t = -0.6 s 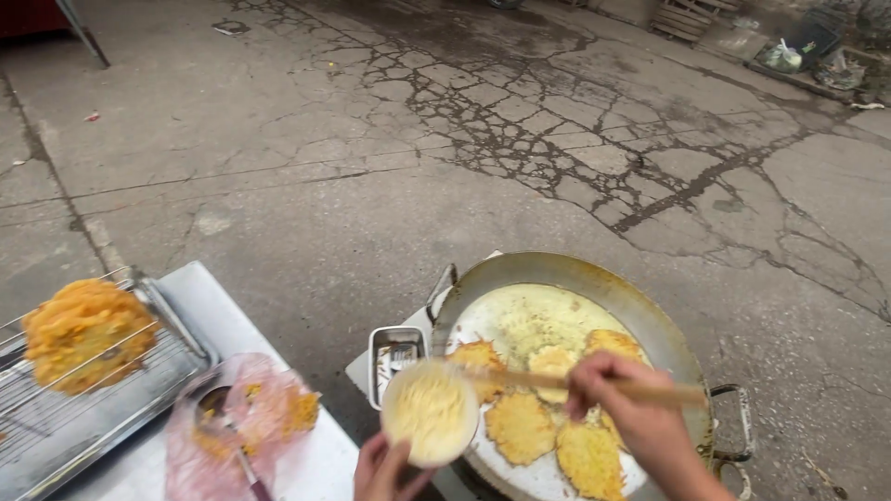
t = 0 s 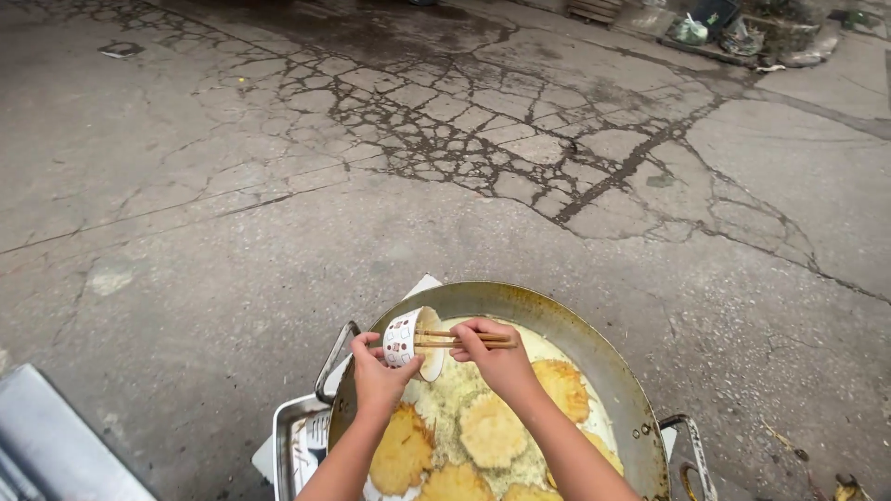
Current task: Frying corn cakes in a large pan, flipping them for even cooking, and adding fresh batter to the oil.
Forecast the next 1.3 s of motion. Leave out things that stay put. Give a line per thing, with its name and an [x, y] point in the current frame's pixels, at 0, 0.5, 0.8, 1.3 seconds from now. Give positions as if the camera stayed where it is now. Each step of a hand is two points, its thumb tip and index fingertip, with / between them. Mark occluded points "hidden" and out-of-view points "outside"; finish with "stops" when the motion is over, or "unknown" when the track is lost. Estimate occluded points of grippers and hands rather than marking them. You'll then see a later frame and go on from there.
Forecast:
patterned white paper bowl: [414, 344] [422, 336] [413, 328] [410, 323]
pair of wooden chopsticks: [459, 340] [463, 349] [491, 350] [474, 358]
left hand: [422, 360]/[380, 342] [435, 360]/[401, 333] [428, 355]/[394, 328] [421, 345]/[384, 325]
right hand: [459, 331]/[448, 336] [457, 340]/[449, 345] [487, 342]/[479, 347] [467, 346]/[458, 353]

